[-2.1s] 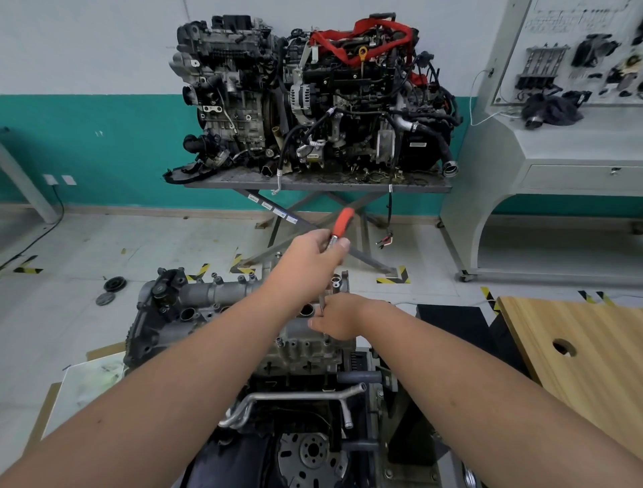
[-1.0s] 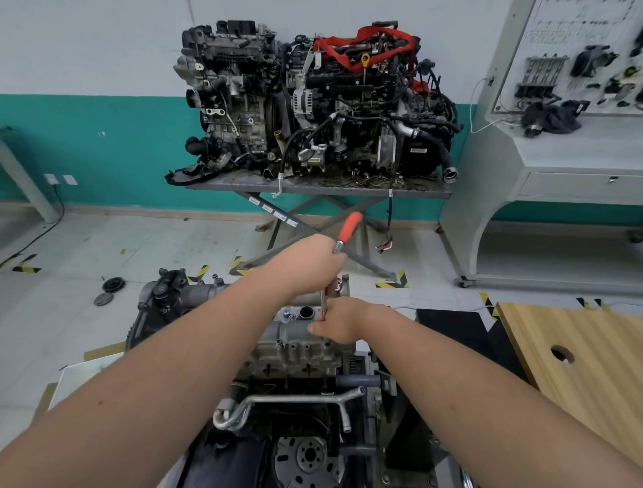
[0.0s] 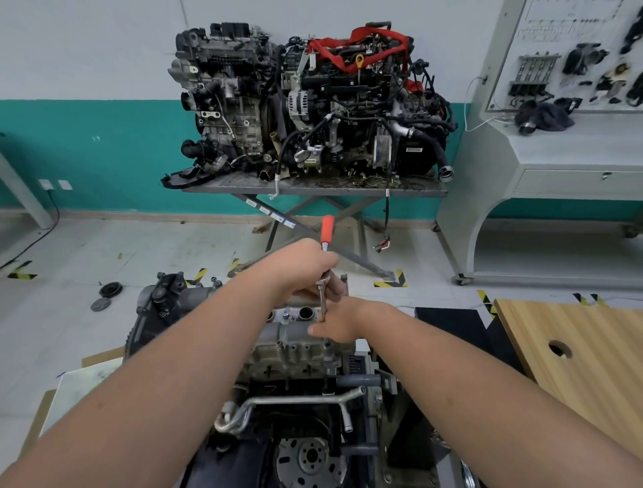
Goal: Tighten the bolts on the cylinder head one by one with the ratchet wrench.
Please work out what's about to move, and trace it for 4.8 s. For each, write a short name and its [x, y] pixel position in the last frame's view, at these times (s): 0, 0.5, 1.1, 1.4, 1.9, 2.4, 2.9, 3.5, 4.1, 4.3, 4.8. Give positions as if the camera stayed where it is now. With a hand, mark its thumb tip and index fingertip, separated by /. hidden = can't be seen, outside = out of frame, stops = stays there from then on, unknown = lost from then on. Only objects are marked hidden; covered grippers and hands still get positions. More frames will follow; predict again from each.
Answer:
red-handled ratchet wrench: [325, 249] [340, 295] [311, 247] [309, 249] [367, 267] [293, 282] [332, 243] [364, 265] [310, 292] [284, 260] [300, 248]
left hand: [331, 262]/[337, 281] [352, 268]/[334, 265] [322, 242]/[335, 255] [322, 248]/[332, 256] [363, 265]/[341, 268] [311, 247]/[341, 251] [339, 239]/[341, 261] [355, 266]/[342, 270] [326, 242]/[343, 253] [303, 239]/[322, 248] [314, 249]/[319, 261]
right hand: [309, 327]/[327, 334] [314, 314]/[301, 305] [312, 322]/[331, 329] [311, 324]/[329, 329] [314, 322]/[330, 329] [329, 320]/[325, 326] [310, 323]/[329, 327] [315, 321]/[331, 318] [330, 319]/[325, 321] [317, 315]/[321, 325] [309, 321]/[327, 333]

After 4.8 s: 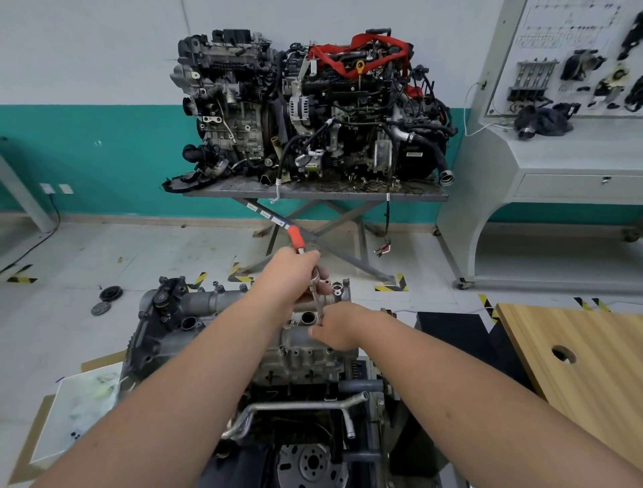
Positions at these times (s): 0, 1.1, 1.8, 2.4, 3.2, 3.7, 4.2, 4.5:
red-handled ratchet wrench: [302, 253] [319, 251] [288, 268] [347, 259] [351, 290] [300, 260] [371, 291] [335, 317]
left hand: [317, 254]/[322, 266] [333, 258]/[336, 267] [307, 246]/[333, 255] [356, 261]/[362, 272] [355, 281]/[326, 279] [325, 259]/[334, 270] [369, 282]/[345, 289] [356, 281]/[348, 280]
right hand: [311, 326]/[329, 338] [313, 325]/[334, 333] [328, 321]/[330, 334] [317, 328]/[337, 335] [321, 315]/[319, 325] [319, 326]/[332, 335] [323, 327]/[324, 341] [331, 332]/[328, 334]

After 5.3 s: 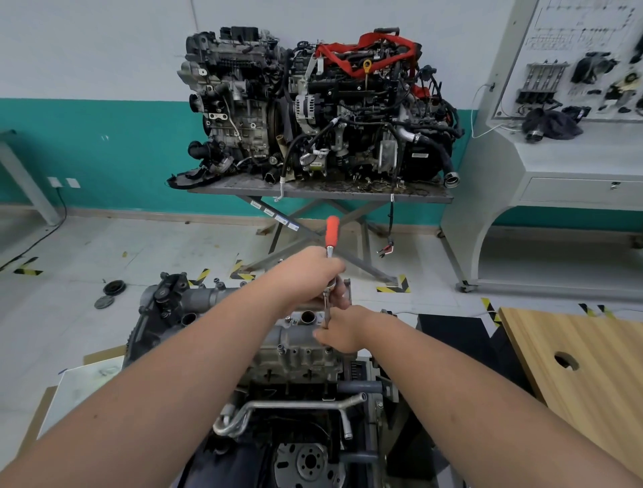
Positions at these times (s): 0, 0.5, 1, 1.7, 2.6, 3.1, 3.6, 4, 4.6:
red-handled ratchet wrench: [331, 254] [346, 301] [324, 253] [307, 300] [334, 260] [315, 297] [295, 258] [342, 251] [330, 304]
left hand: [338, 266]/[341, 280] [360, 280]/[345, 281] [335, 250]/[335, 263] [328, 256]/[340, 262] [337, 271]/[336, 282] [334, 260]/[346, 255] [320, 248]/[334, 274] [339, 262]/[342, 271] [339, 260]/[349, 263]
right hand: [316, 329]/[329, 336] [319, 315]/[311, 313] [316, 326]/[334, 338] [324, 317]/[326, 322] [315, 330]/[331, 339] [329, 329]/[329, 316] [319, 320]/[328, 332] [319, 323]/[331, 331] [327, 330]/[326, 323]

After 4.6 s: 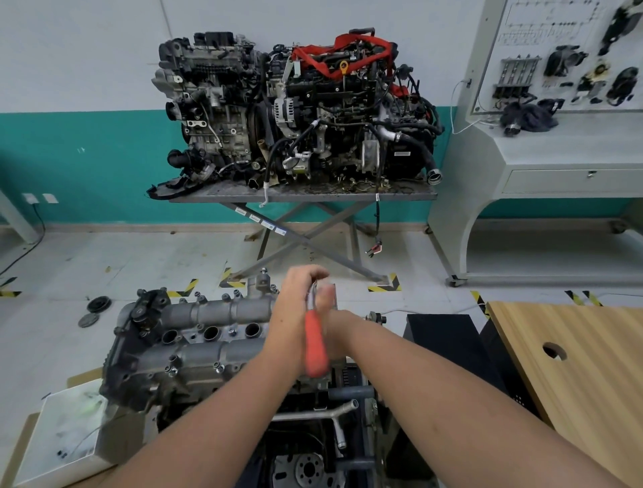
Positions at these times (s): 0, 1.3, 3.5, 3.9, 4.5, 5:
red-handled ratchet wrench: [311, 314] [354, 295] [282, 262] [318, 259] [299, 310] [300, 258]
left hand: [316, 269]/[328, 271] [350, 282]/[321, 291] [298, 254]/[311, 269] [314, 270]/[313, 281] [312, 266]/[326, 269] [311, 258]/[320, 271]

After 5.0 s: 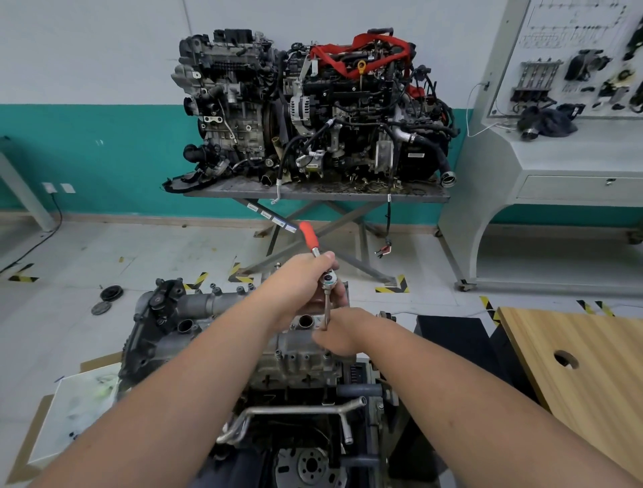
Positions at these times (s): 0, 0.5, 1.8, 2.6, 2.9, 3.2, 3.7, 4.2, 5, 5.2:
red-handled ratchet wrench: [318, 255] [374, 286] [371, 299] [297, 287] [316, 254] [350, 259] [366, 274] [320, 311] [337, 258] [350, 264]
left hand: [330, 254]/[338, 268] [369, 290]/[346, 293] [375, 295]/[340, 298] [318, 255]/[343, 264] [325, 252]/[334, 266] [353, 266]/[362, 277] [361, 273]/[341, 275] [338, 265]/[346, 276] [344, 269]/[351, 280] [343, 279]/[344, 289]

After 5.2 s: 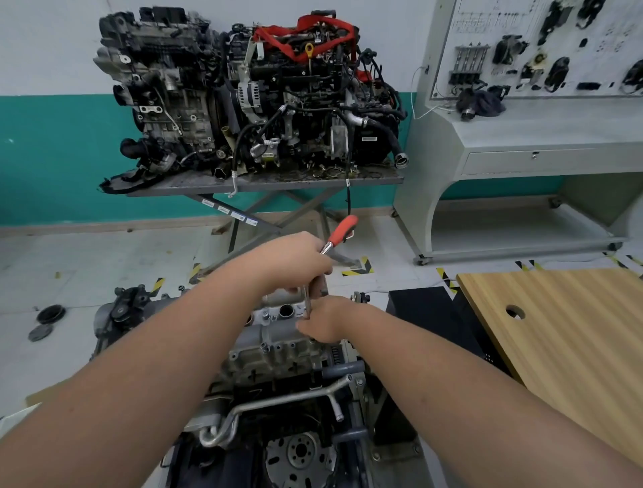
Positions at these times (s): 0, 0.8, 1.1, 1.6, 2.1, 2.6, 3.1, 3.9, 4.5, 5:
red-handled ratchet wrench: [328, 248] [299, 296] [270, 258] [323, 245] [290, 291] [313, 242] [353, 280] [291, 246] [341, 277] [280, 296]
left hand: [324, 263]/[326, 272] [312, 245]/[323, 260] [292, 236]/[323, 248] [321, 253]/[321, 264] [307, 243]/[330, 245] [316, 241]/[325, 255] [349, 276]/[323, 272] [300, 244]/[318, 261] [341, 271]/[311, 280] [296, 250]/[320, 250]
right hand: [301, 319]/[318, 331] [307, 325]/[308, 315] [308, 314]/[314, 327] [296, 317]/[315, 327] [309, 313]/[306, 310] [297, 317]/[315, 328] [303, 312]/[306, 320] [299, 317]/[306, 321] [304, 311]/[308, 326] [307, 319]/[307, 320]

